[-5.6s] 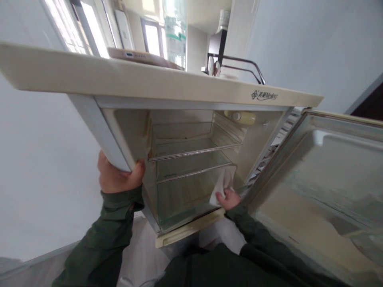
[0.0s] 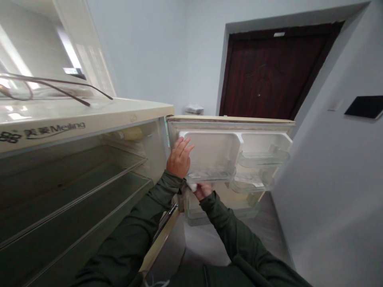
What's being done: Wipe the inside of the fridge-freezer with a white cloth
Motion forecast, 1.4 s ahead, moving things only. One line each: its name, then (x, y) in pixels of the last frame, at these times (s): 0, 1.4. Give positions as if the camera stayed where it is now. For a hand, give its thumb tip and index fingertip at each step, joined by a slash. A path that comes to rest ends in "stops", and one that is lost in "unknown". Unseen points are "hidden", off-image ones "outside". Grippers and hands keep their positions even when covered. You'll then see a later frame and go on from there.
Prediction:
white cloth: (192, 186) (274, 147)
right hand: (197, 180)/(195, 177) (269, 148)/(267, 144)

